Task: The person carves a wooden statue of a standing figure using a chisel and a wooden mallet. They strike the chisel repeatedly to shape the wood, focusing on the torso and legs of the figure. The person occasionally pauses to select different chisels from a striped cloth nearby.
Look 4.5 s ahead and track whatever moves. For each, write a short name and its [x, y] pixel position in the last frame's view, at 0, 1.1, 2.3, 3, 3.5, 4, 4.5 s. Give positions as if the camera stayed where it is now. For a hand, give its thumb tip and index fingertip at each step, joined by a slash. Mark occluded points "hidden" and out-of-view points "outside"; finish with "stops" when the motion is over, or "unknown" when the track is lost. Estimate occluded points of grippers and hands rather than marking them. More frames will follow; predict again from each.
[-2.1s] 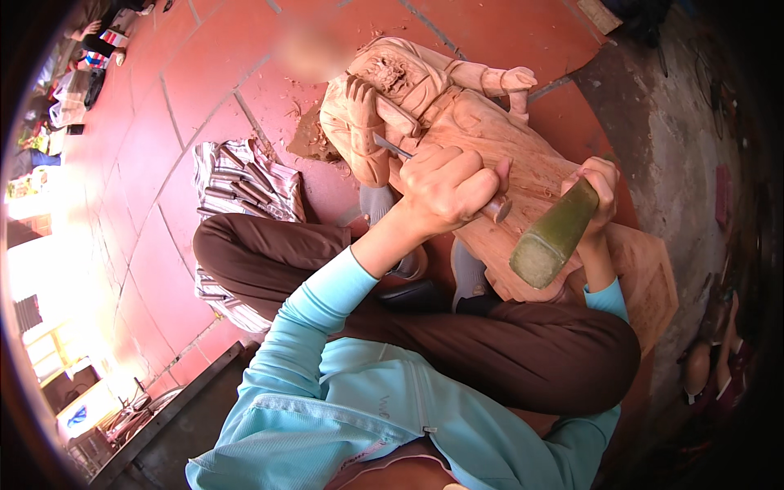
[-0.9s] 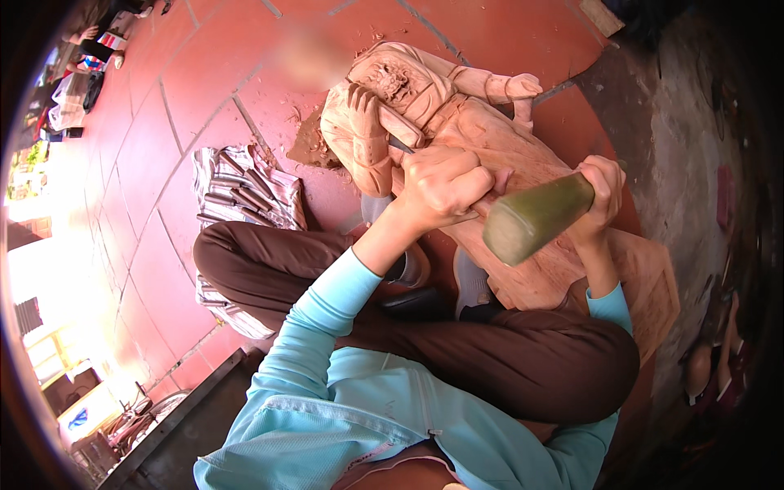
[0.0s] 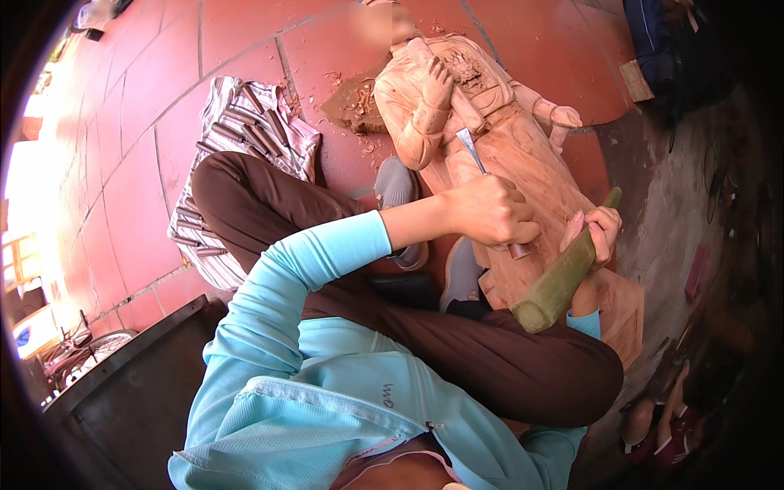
green wooden mallet: [567, 269] [569, 261] [566, 238] [567, 248] [571, 271] [560, 257] [564, 270]
wide-blade chisel with wooden handle: [492, 191] [484, 187] [488, 173] [486, 184] stops
left hand: [516, 239]/[514, 227] [505, 231]/[506, 220] [513, 219]/[511, 202] [508, 229]/[507, 216] [521, 215]/[497, 213] [534, 184]/[509, 195] [520, 206]/[507, 202]

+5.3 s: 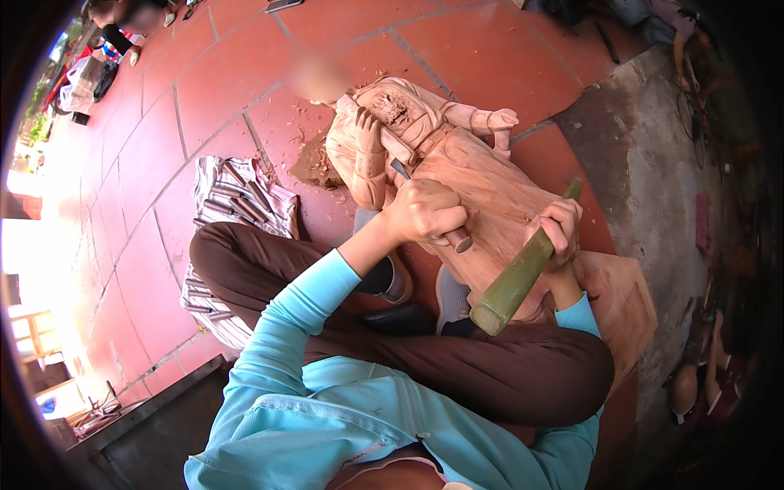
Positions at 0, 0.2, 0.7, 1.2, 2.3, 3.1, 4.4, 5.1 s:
green wooden mallet: [526, 266] [527, 270] [526, 262] [541, 264] [459, 170] [435, 202] [477, 162] [473, 166]
wide-blade chisel with wooden handle: [430, 203] [425, 200] [430, 204] [427, 187] hidden hidden [341, 208] [364, 203]
left hand: [474, 215]/[445, 219] [470, 201]/[441, 212] [478, 206]/[450, 218] [469, 181]/[444, 198] [398, 153]/[392, 142] [374, 155]/[375, 149] [359, 178]/[360, 196] [393, 186]/[395, 186]
right hand: [540, 211]/[546, 219] [539, 216]/[545, 222] [542, 209]/[548, 216] [546, 209]/[555, 218] [511, 161]/[432, 121] [480, 187]/[455, 135] [512, 161]/[470, 123] [509, 163]/[469, 124]

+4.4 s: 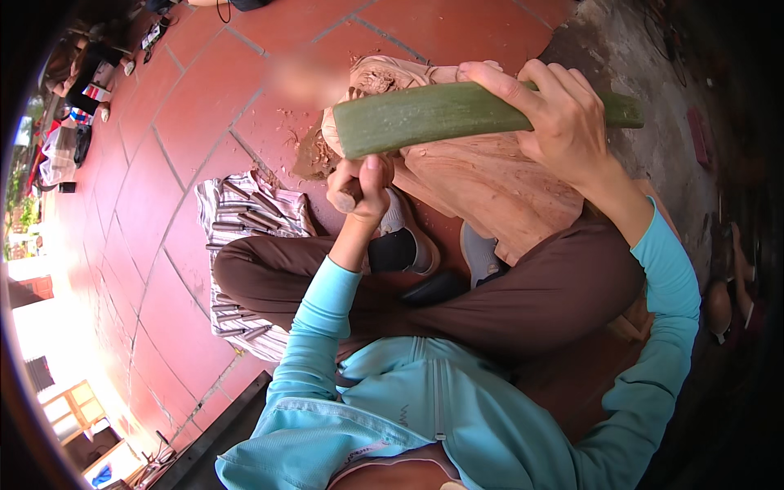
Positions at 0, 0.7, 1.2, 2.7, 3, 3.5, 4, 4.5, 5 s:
green wooden mallet: [478, 110] [476, 116] [525, 173] [607, 142] [602, 142] [598, 144] [592, 147] [594, 148] [590, 154]
wide-blade chisel with wooden handle: [356, 187] [377, 180] [242, 307] [267, 292] hidden hidden hidden hidden hidden
striped cloth: [250, 236] [250, 236] [250, 236] [250, 236] [250, 236] [266, 267] [273, 271] stops
left hand: [368, 154]/[372, 172] [401, 157]/[403, 157] [246, 268]/[244, 294] [276, 292]/[273, 291] [292, 297]/[292, 306] [298, 281]/[289, 285] [350, 269]/[350, 248] [316, 258]/[317, 255] [256, 279]/[253, 277]
right hand: [510, 105]/[464, 74] [507, 107]/[463, 76] [532, 144]/[509, 118] [618, 153]/[611, 119] [619, 152]/[607, 119] [619, 154]/[604, 120] [616, 156]/[598, 124] stops

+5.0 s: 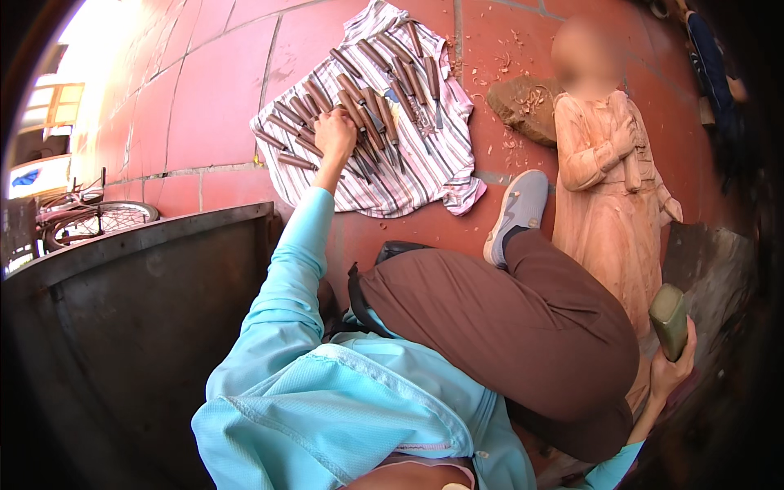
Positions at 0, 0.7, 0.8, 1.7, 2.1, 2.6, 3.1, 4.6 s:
left hand: [350, 118]/[346, 114] [318, 119]/[307, 130] [318, 119]/[309, 130] [311, 128]/[297, 135] [311, 126]/[305, 137] [317, 122]/[311, 135] [299, 127]/[297, 122] [323, 152]/[323, 158]

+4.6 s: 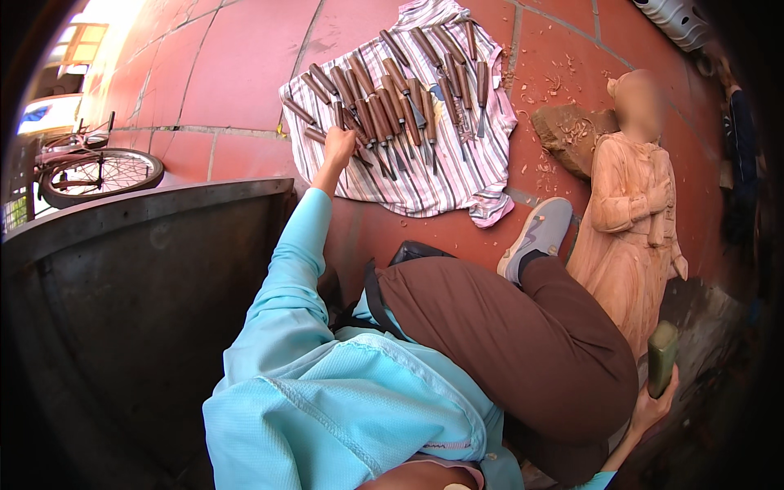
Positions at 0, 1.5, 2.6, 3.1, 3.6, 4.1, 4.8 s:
narrow chisel with wooden handle: [341, 132] [379, 133] [399, 153] [433, 149] [383, 130] [372, 118] [354, 128]
left hand: [350, 133]/[349, 139] [391, 143]/[375, 133] [416, 164]/[405, 155] [442, 150]/[427, 147] [397, 140]/[379, 135] [390, 134]/[378, 130] [372, 136]/[356, 134]

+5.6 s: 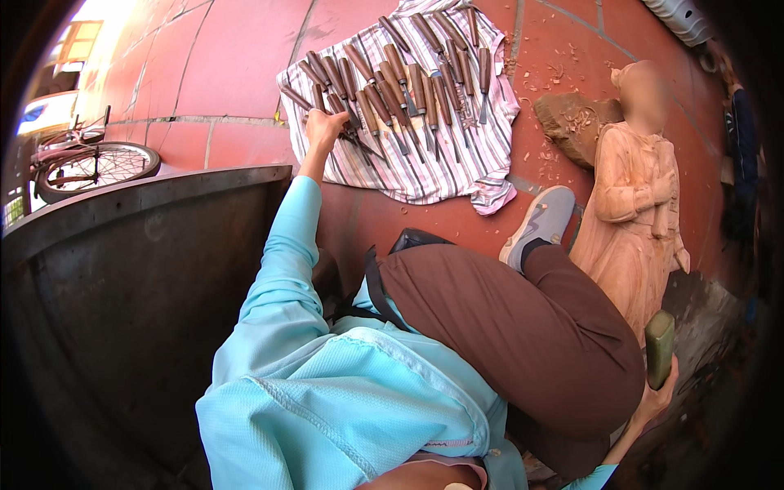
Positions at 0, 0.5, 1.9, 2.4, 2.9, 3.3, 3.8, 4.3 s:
green wooden mallet: [659, 350] [649, 352] [655, 368] [676, 354] [651, 331] [644, 327] [643, 345] [639, 366]
narrow chisel with wooden handle: [322, 116] [340, 85] [476, 10] [680, 279] [673, 277] [658, 270] [654, 288] [631, 274]
left hand: [345, 115]/[336, 125] [347, 79]/[335, 85] outside/[503, 2] [686, 331]/[691, 300] [668, 318]/[672, 296] [653, 304]/[666, 291] [650, 323]/[660, 311] [620, 320]/[627, 314]
right hand: [656, 372]/[674, 355] [650, 368]/[669, 352] [654, 374]/[673, 368] [665, 358]/[687, 362] [654, 325]/[672, 325] [646, 322]/[663, 318] [654, 327]/[670, 330] [651, 324]/[669, 332]

